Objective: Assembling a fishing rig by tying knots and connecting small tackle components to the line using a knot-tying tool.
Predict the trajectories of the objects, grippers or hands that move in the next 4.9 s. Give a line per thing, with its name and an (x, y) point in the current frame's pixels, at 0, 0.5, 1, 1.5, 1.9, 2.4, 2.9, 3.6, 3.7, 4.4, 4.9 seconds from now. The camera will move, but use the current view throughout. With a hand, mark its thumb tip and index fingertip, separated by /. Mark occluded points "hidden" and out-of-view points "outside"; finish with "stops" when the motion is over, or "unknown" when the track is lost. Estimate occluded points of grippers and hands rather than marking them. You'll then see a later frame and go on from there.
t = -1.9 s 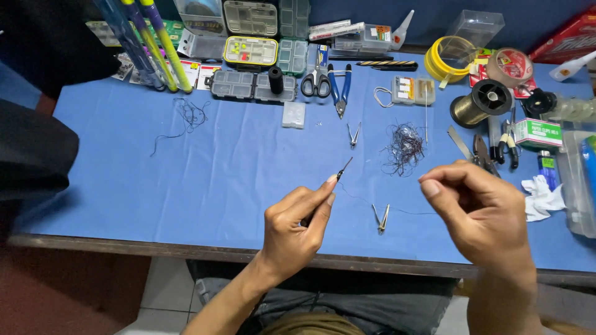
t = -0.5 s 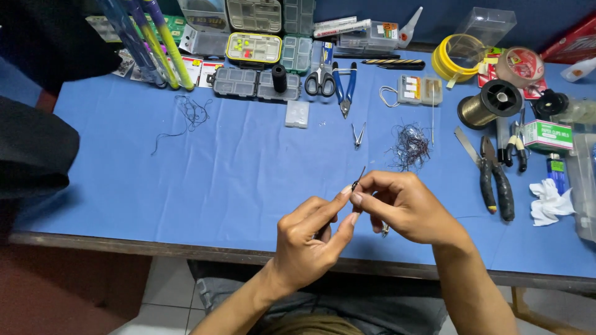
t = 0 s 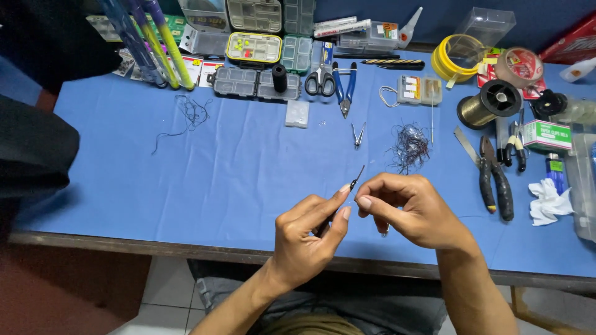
thin black rod with a flexible red tip: (352, 184) (354, 182) (359, 189) (359, 187) (360, 183) (359, 184) (353, 185) (351, 188) (352, 190) (352, 197) (355, 200)
strand of fine dark thread: (355, 200) (367, 204) (369, 208) (369, 208) (369, 208) (370, 209) (357, 203) (459, 220) stops
left hand: (346, 210)/(347, 187) (339, 206)/(348, 186) (343, 208)/(355, 193) (342, 208)/(354, 192) (341, 206)/(352, 190) (341, 206)/(351, 189) (343, 208)/(347, 187) (342, 209)/(346, 187) (342, 212)/(347, 190) (349, 220)/(344, 210) (343, 216)/(359, 209)
right hand: (361, 201)/(355, 205) (366, 185)/(371, 183) (356, 179)/(370, 177) (356, 175)/(371, 180) (363, 169)/(377, 172) (367, 163)/(377, 166) (371, 199)/(359, 188) (371, 206)/(364, 203) (370, 207)/(362, 202) (372, 210)/(361, 193) (374, 212)/(362, 193)

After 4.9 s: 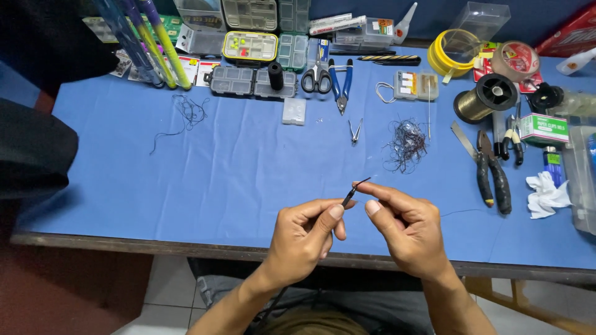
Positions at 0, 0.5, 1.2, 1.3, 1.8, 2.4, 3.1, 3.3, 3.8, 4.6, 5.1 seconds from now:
thin black rod with a flexible red tip: (350, 195) (350, 195) (351, 193) (352, 192) (350, 195) (355, 193) (351, 191) (352, 190) (343, 187) (340, 188) (335, 187)
strand of fine dark thread: (456, 212) (456, 213) (457, 214) (457, 215) (457, 215) (457, 217) (368, 202) (368, 203) (368, 200) (372, 205) (375, 207)
left hand: (339, 210)/(354, 203) (344, 212)/(352, 209) (344, 213)/(342, 191) (344, 213)/(344, 191) (346, 216)/(346, 195) (345, 215)/(349, 197) (340, 212)/(345, 195) (338, 211)/(346, 194) (332, 206)/(338, 190) (331, 211)/(335, 192) (327, 210)/(330, 190)
right hand: (369, 206)/(358, 188) (366, 204)/(357, 185) (366, 204)/(358, 186) (366, 204)/(358, 186) (367, 204)/(358, 186) (366, 204)/(355, 185) (384, 182)/(381, 194) (386, 186)/(385, 195) (386, 204)/(382, 188) (378, 210)/(340, 190) (405, 217)/(393, 219)

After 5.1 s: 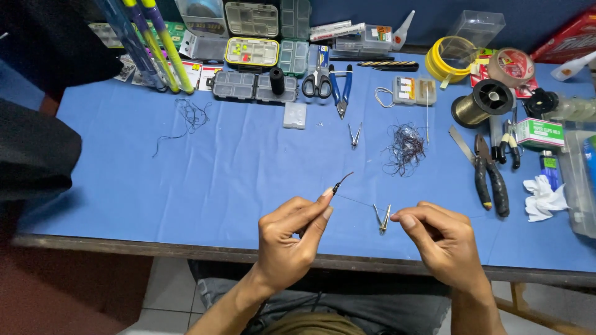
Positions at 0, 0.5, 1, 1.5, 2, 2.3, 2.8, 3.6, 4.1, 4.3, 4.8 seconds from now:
thin black rod with a flexible red tip: (335, 188) (336, 182) (338, 182) (340, 175) (338, 169) (338, 170) (341, 177) (346, 179) stops
strand of fine dark thread: (374, 208) (375, 218) (378, 213) (381, 200) (379, 193) (379, 194) (380, 194) stops
left hand: (328, 211)/(331, 191) (329, 205)/(331, 186) (330, 203)/(333, 184) (333, 195)/(336, 176) (331, 188)/(335, 169) (330, 190)/(335, 172) (340, 196)/(331, 199) (339, 197)/(340, 204) (338, 197)/(348, 201) (341, 200)/(341, 195) (342, 200)/(346, 198)
right hand: (404, 218)/(392, 221) (403, 237)/(400, 240) (406, 230)/(400, 230) (409, 216)/(409, 213) (405, 208)/(403, 206) (403, 208)/(402, 206) (404, 208)/(403, 207) stops

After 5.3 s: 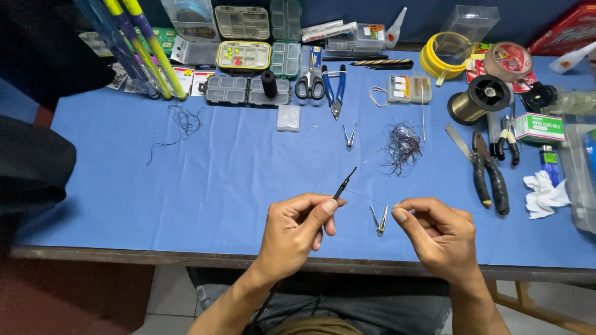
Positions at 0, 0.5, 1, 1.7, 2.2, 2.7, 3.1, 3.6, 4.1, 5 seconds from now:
thin black rod with a flexible red tip: (343, 186) (345, 190) (348, 191) (345, 191) (347, 194) (349, 193) (351, 197) (354, 197) stops
left hand: (333, 204)/(344, 206) (340, 209)/(337, 211) (338, 209)/(348, 214) (337, 209)/(346, 212) (336, 211)/(349, 212) (342, 213)/(344, 218) (341, 212)/(354, 213) (347, 218)/(346, 220) (346, 216)/(353, 212) (352, 216)/(349, 211)

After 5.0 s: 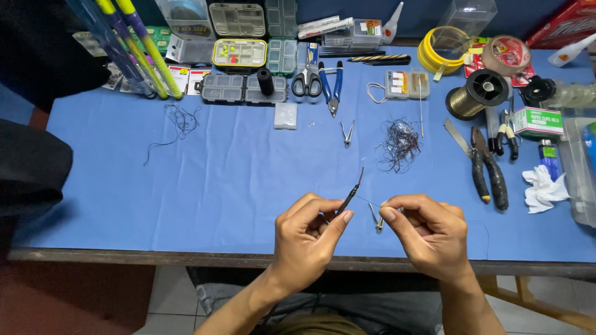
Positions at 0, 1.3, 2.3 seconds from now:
thin black rod with a flexible red tip: (352, 194) (353, 187) (338, 188)
strand of fine dark thread: (371, 202) (367, 200) (347, 201)
left hand: (349, 214)/(346, 209) (342, 211)/(348, 193) (330, 213)/(334, 192)
right hand: (384, 211)/(384, 210) (380, 207)/(380, 210) (367, 201)/(360, 173)

